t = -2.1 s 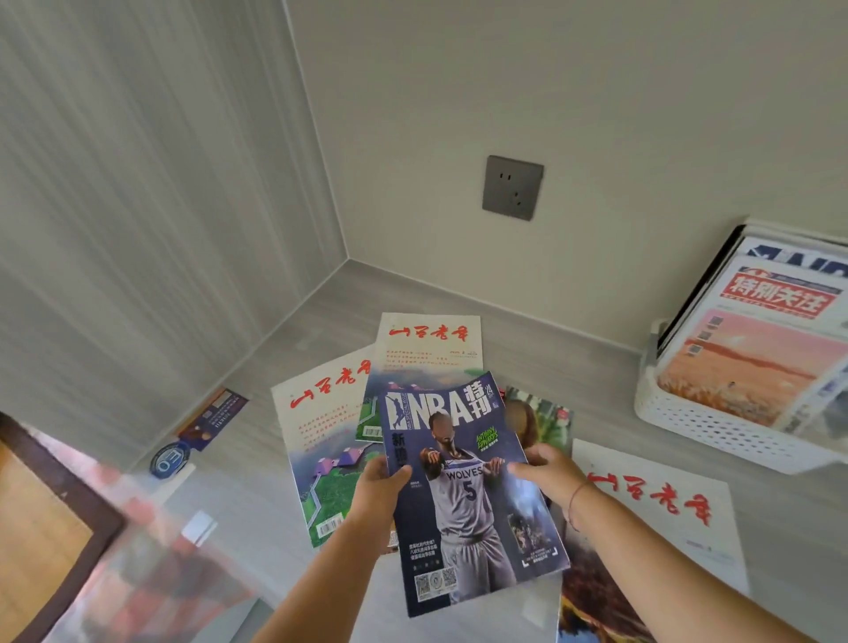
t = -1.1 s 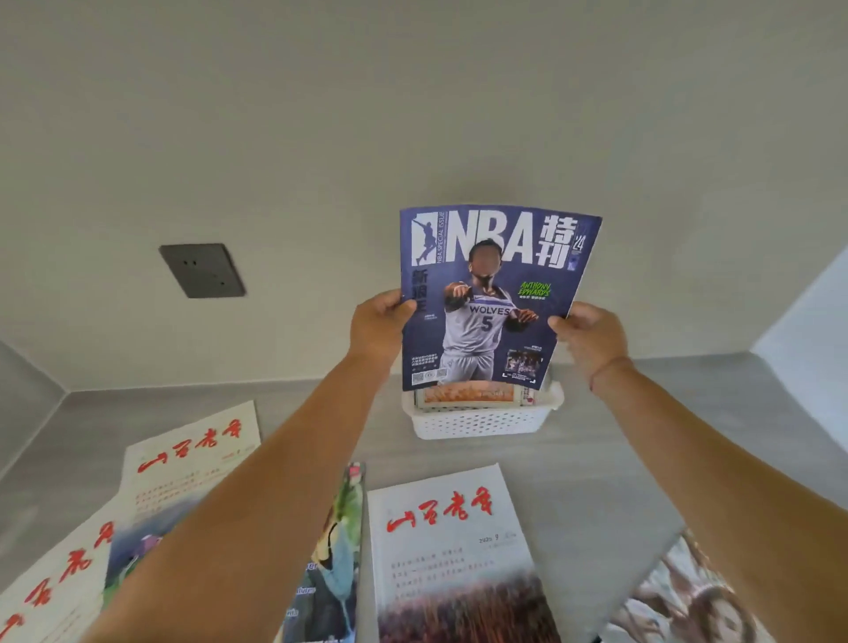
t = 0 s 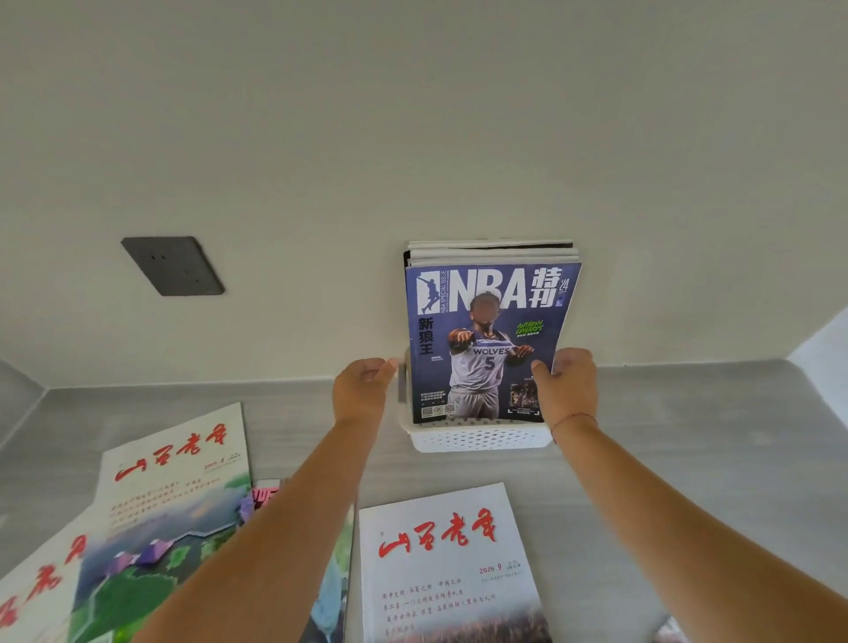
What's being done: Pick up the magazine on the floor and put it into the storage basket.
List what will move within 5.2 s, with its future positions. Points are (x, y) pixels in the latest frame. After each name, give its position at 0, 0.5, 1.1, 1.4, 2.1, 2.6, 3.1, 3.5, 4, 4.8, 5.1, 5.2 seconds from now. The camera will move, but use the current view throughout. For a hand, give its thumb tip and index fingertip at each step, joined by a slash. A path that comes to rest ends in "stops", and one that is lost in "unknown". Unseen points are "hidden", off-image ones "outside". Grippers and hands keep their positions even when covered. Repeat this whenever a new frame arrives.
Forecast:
blue NBA magazine: (486, 345) (518, 327) (518, 327) (518, 327) (518, 327) (518, 327) (518, 327) hidden hidden hidden hidden hidden
white magazine with green landscape cover: (166, 517) (166, 517) (167, 525) (169, 532) (214, 459) (402, 371) (499, 317) (486, 346) (489, 346) (497, 273) stops
magazine with pink title and woman in blue: (325, 577) (325, 577) (325, 577) (325, 577) (325, 577) (325, 577) (325, 577) (325, 577) (325, 577) (298, 587) (292, 589) (291, 586)
left hand: (392, 357)/(387, 363) (166, 572)/(181, 561) (86, 585)/(87, 586) (81, 561)/(90, 568) (100, 510)/(115, 484) (315, 400)/(328, 385) (429, 336)/(429, 330) (420, 357)/(405, 356) (397, 380)/(386, 376) (220, 601)/(224, 579) (211, 583)/(214, 584) (219, 581)/(227, 573)
right hand: (537, 361)/(554, 352) (317, 502)/(328, 487) (216, 537)/(223, 535) (246, 534)/(249, 536) (270, 504)/(268, 499) (472, 394)/(466, 374) (563, 334)/(558, 326) (546, 361)/(546, 357) (548, 365)/(557, 361) (326, 609)/(343, 588) (338, 611)/(352, 590) (339, 607)/(347, 605)

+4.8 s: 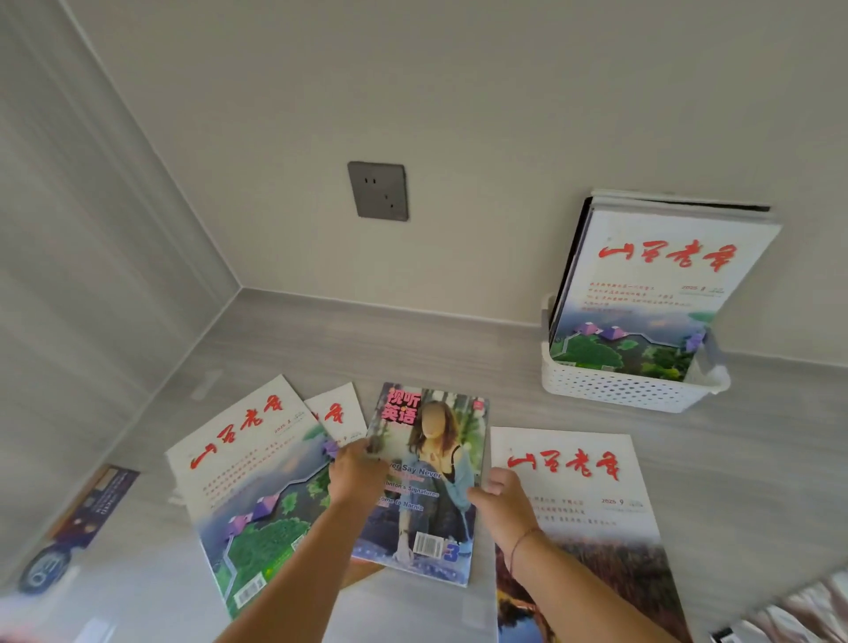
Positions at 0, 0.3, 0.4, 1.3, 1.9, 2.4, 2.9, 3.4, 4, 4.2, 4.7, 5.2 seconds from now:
magazine with pink title and woman in blue: (421, 480) (412, 481) (413, 478) (677, 266) (681, 283) (695, 277) (737, 329) (737, 329) (737, 329) (737, 329) (737, 329) hidden
white magazine with autumn forest cover: (580, 530) (580, 530) (580, 530) (580, 530) (580, 530) (580, 530) (580, 530) (582, 552) (612, 504) (634, 482) (689, 252) (643, 302)
left hand: (378, 464)/(377, 451) (369, 450)/(371, 452) (378, 449)/(380, 447) (569, 277)/(564, 269) (569, 315)/(555, 310) (564, 316)/(554, 313) (508, 434)/(491, 428) (498, 497)/(505, 500) (572, 484)/(572, 473) (559, 477)/(563, 463) (590, 276)/(601, 268) (564, 313)/(564, 308)
right hand: (465, 490)/(477, 480) (472, 496)/(479, 488) (474, 493)/(477, 495) (704, 311)/(707, 311) (678, 335)/(680, 334) (685, 338)/(690, 331) (675, 486)/(685, 471) (657, 544)/(650, 547) (664, 527)/(659, 510) (702, 500)/(699, 487) (759, 274)/(748, 257) (704, 318)/(699, 313)

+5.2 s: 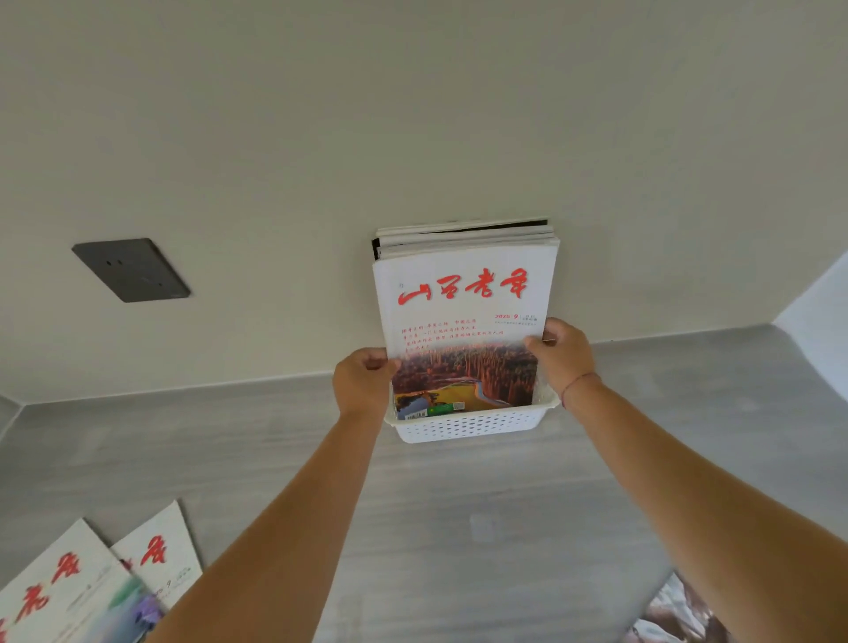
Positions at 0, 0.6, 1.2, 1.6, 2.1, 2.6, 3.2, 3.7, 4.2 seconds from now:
black-bordered magazine with woman and hands: (676, 617) (676, 617) (676, 617) outside outside (572, 370) (443, 344) (456, 346) (463, 342)
left hand: (395, 360)/(393, 355) (389, 359)/(400, 348) (538, 484)/(535, 454) (662, 604)/(645, 574) (706, 594)/(703, 579) (490, 383)/(496, 377) (385, 359)/(380, 356) (400, 349)/(394, 355) (255, 473)/(248, 471)
right hand: (528, 334)/(524, 328) (509, 345)/(524, 318) (756, 544)/(788, 525) outside outside (639, 428)/(624, 410) (509, 356)/(496, 349) (504, 367)/(515, 347) (371, 453)/(378, 419)

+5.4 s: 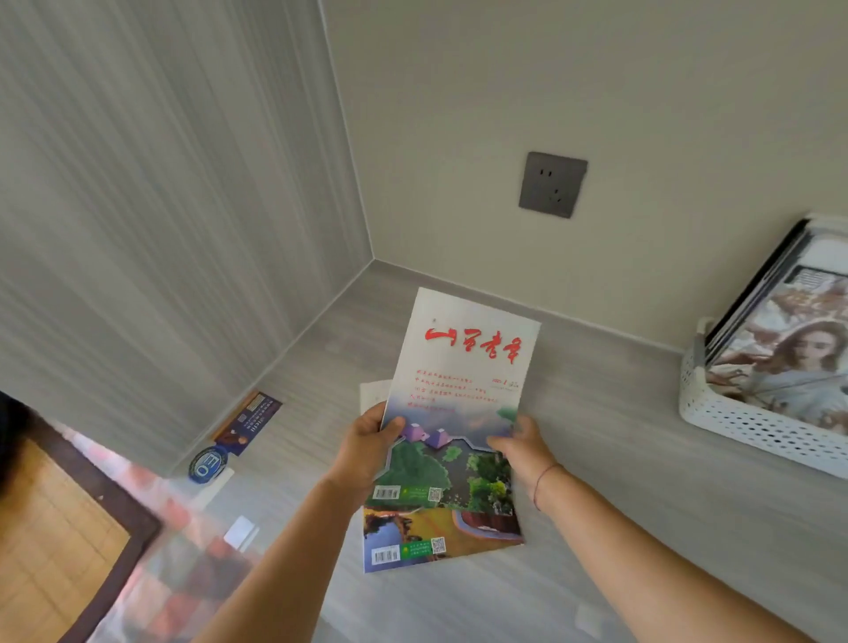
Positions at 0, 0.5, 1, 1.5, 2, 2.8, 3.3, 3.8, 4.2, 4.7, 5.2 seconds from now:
white magazine with green landscape cover: (453, 404) (727, 332) (835, 320) (789, 359) (811, 358) (822, 345) (822, 345) (822, 345) (822, 345) hidden hidden
white magazine with autumn forest cover: (440, 528) (440, 528) (440, 528) (440, 528) (440, 528) (439, 460) (466, 434) (680, 392) outside outside outside
white perforated storage basket: (766, 431) (766, 431) (766, 431) (766, 431) (766, 431) (766, 431) (766, 431) (766, 431) (766, 431) (766, 431) (790, 435)
left hand: (401, 424)/(412, 415) (633, 344)/(638, 333) (746, 317)/(752, 312) (718, 343)/(720, 343) (688, 357)/(679, 353) (373, 459)/(349, 451) (428, 433)/(432, 430) (583, 387)/(601, 388) (772, 301)/(784, 298) (741, 341)/(737, 337) (774, 361)/(745, 325)
right hand: (488, 442)/(492, 421) (817, 387)/(813, 376) outside outside outside (491, 468)/(500, 456) (504, 453)/(507, 436) (732, 427)/(726, 404) outside outside outside

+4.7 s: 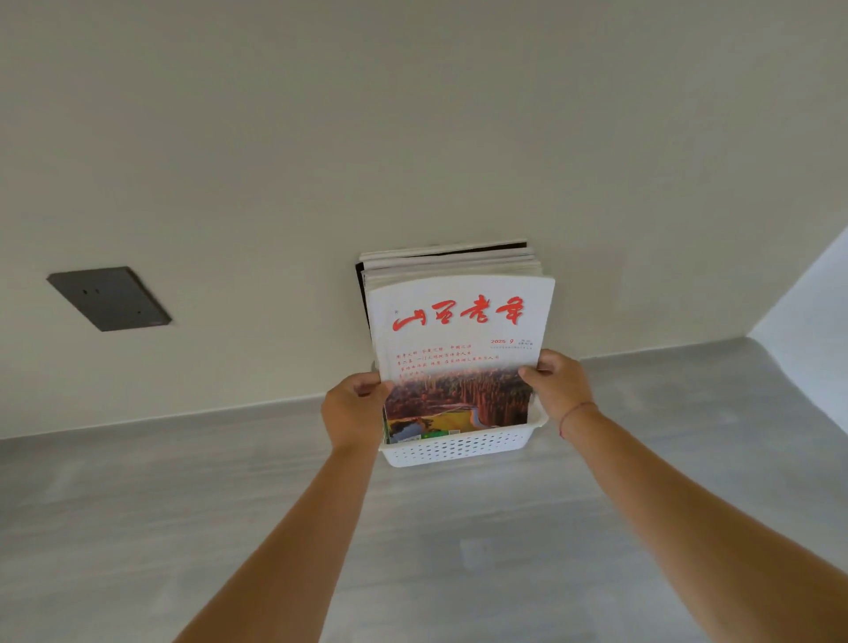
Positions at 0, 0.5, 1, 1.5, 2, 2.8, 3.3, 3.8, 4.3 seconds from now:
white magazine with autumn forest cover: (460, 361) (456, 360) (457, 361) (528, 422) outside outside outside outside outside
white perforated storage basket: (458, 445) (461, 448) (460, 450) (505, 514) (720, 619) outside outside outside outside
left hand: (386, 382)/(383, 378) (419, 388)/(393, 358) (419, 389)/(390, 362) (464, 434)/(439, 399) (719, 504)/(683, 448) outside outside outside outside
right hand: (521, 371)/(514, 363) (496, 369)/(508, 345) (491, 367)/(502, 340) (548, 422)/(562, 387) (843, 570)/outside outside outside outside outside

